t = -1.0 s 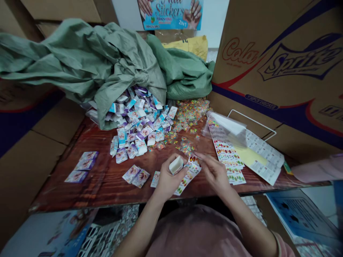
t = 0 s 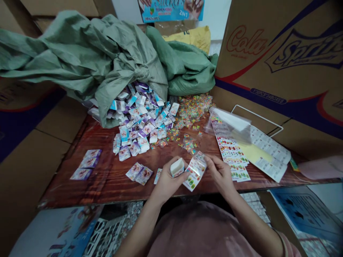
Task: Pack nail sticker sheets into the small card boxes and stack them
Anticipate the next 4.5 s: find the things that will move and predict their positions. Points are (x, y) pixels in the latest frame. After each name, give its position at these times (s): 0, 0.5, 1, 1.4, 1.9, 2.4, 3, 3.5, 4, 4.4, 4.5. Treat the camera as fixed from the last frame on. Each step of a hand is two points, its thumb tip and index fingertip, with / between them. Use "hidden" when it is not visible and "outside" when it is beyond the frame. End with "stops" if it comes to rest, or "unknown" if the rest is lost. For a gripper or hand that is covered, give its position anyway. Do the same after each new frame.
small blue card box: (177, 168) (173, 165) (174, 167) (167, 164) (183, 172) (184, 175) (185, 172) (186, 170) (190, 172) stops
nail sticker sheet: (195, 171) (188, 179) (192, 171) (185, 170) (186, 167) (187, 167) hidden hidden hidden hidden hidden
left hand: (194, 173)/(187, 170) (189, 168)/(182, 166) (190, 173)/(183, 167) (184, 168)/(179, 166) (193, 177)/(187, 175) (188, 172)/(187, 175) (191, 175)/(190, 174) (194, 172)/(193, 171) (189, 163)/(193, 170) (192, 165)/(190, 171) (190, 164)/(190, 168)
right hand: (204, 161)/(198, 157) (198, 172)/(189, 163) (193, 172)/(188, 166) (190, 181)/(184, 168) (196, 173)/(189, 172) (198, 157)/(199, 157) (191, 170)/(186, 172) (196, 169)/(188, 160) (194, 167)/(192, 153) (193, 170)/(192, 168) (193, 170)/(190, 166)

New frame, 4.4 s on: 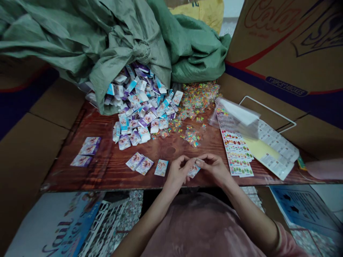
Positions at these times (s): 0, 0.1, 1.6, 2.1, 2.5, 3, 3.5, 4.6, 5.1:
small blue card box: (193, 169) (192, 168) (162, 165) (157, 165) stops
nail sticker sheet: hidden hidden (233, 140) (216, 149) (208, 158) (202, 168) (202, 165) (198, 157) (198, 157)
left hand: (195, 158)/(193, 164) (193, 158)/(192, 162) (162, 162)/(158, 157) (198, 152)/(201, 153) (208, 159)/(210, 160) (205, 159)/(204, 162) (203, 165)/(201, 166) (158, 130)/(165, 123) (157, 127)/(164, 119)
right hand: (196, 164)/(195, 161) (196, 164)/(193, 160) (232, 146)/(238, 137) (215, 164)/(222, 154) (212, 161)/(221, 141) (220, 154)/(214, 149) (212, 160)/(206, 155) (201, 159)/(198, 158) (200, 160)/(198, 157)

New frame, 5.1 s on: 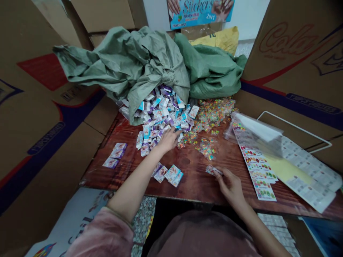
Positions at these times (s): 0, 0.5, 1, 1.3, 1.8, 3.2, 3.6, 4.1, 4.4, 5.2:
nail sticker sheet: (213, 171) (211, 172) (222, 168) (224, 166) (236, 166) (209, 170) (207, 168) hidden hidden hidden
small purple card box: hidden (172, 132) (212, 171) (214, 169) (219, 173) (205, 177) (204, 175) (206, 180) (206, 180) (209, 177)
left hand: (175, 138)/(181, 131) (172, 138)/(176, 138) (209, 168)/(208, 165) (214, 170)/(217, 164) (221, 180)/(219, 169) (208, 174)/(207, 173) (208, 172)/(205, 171) (212, 176)/(210, 174) stops
right hand: (216, 173)/(213, 170) (214, 174)/(210, 171) (223, 169)/(222, 165) (223, 168)/(223, 164) (234, 169)/(232, 164) (215, 154)/(211, 149) (224, 153)/(223, 147) (212, 172)/(205, 170) (212, 174)/(204, 165) (216, 175)/(221, 158)

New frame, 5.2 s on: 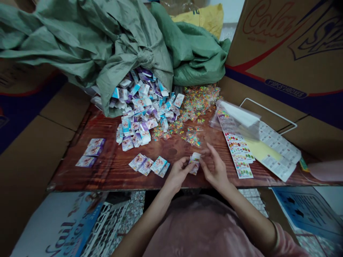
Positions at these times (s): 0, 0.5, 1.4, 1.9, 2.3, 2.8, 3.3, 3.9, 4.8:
small purple card box: (194, 164) (194, 165) (196, 164) (195, 166) (197, 165) (194, 167) (194, 168) (187, 169) (147, 167)
left hand: (197, 163)/(196, 160) (199, 165)/(197, 161) (200, 164)/(200, 162) (196, 160)/(198, 160) (197, 162)/(196, 162) (195, 163)/(195, 159) (195, 163)/(196, 159) (187, 162)/(188, 160) (144, 169)/(142, 159)
right hand: (201, 162)/(205, 146) (202, 161)/(194, 147) (203, 161)/(198, 143) (203, 163)/(194, 155) (199, 162)/(197, 159) (197, 162)/(196, 160) (199, 163)/(195, 162) (188, 179)/(187, 160) (153, 172)/(149, 160)

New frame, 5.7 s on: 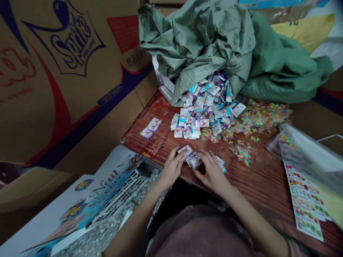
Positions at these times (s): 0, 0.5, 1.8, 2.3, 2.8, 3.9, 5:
small purple card box: (185, 152) (187, 152) (168, 155) (166, 155) (162, 149) stops
small purple card box: (185, 155) (188, 156) (170, 160) (168, 158) (164, 155) stops
small purple card box: (194, 161) (195, 164) (174, 142) (168, 143) stops
small purple card box: hidden hidden hidden hidden (186, 131) (227, 176) (282, 175)
nail sticker sheet: hidden hidden hidden hidden hidden (303, 187) (299, 206)
left hand: (183, 158)/(188, 150) (185, 161)/(189, 151) (161, 162)/(170, 156) (168, 160)/(170, 153) (167, 154)/(164, 144) (246, 187)/(237, 180) (302, 195)/(292, 180)
right hand: (195, 169)/(193, 156) (198, 167)/(194, 159) (173, 148)/(173, 139) (171, 146)/(169, 141) (188, 134)/(185, 132) (297, 186)/(306, 184) (298, 198)/(315, 176)

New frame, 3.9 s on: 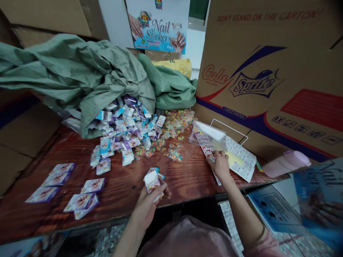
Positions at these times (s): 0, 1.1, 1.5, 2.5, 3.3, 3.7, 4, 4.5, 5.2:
small purple card box: (153, 186) (187, 160) (179, 162) (174, 166) (160, 163) (177, 173) (184, 177) (186, 176) hidden
nail sticker sheet: (211, 157) (199, 175) (193, 164) (185, 172) (176, 169) (185, 179) (188, 181) (190, 172) hidden
clear jar with yellow lid: hidden hidden (177, 74) (177, 74) (177, 74) (172, 88) (168, 91) (158, 85) (29, 168)
left hand: (167, 185)/(164, 183) (199, 167)/(193, 159) (192, 166)/(185, 162) (186, 169)/(181, 167) (174, 162)/(168, 162) (183, 174)/(180, 171) (188, 183)/(183, 180) (191, 186)/(188, 175) unknown
right hand: (208, 159)/(212, 155) (199, 169)/(200, 150) (197, 158)/(195, 162) (191, 170)/(186, 161) (180, 170)/(173, 164) (177, 95)/(180, 81) (171, 99)/(172, 89) (158, 93)/(169, 80) (53, 179)/(57, 156)

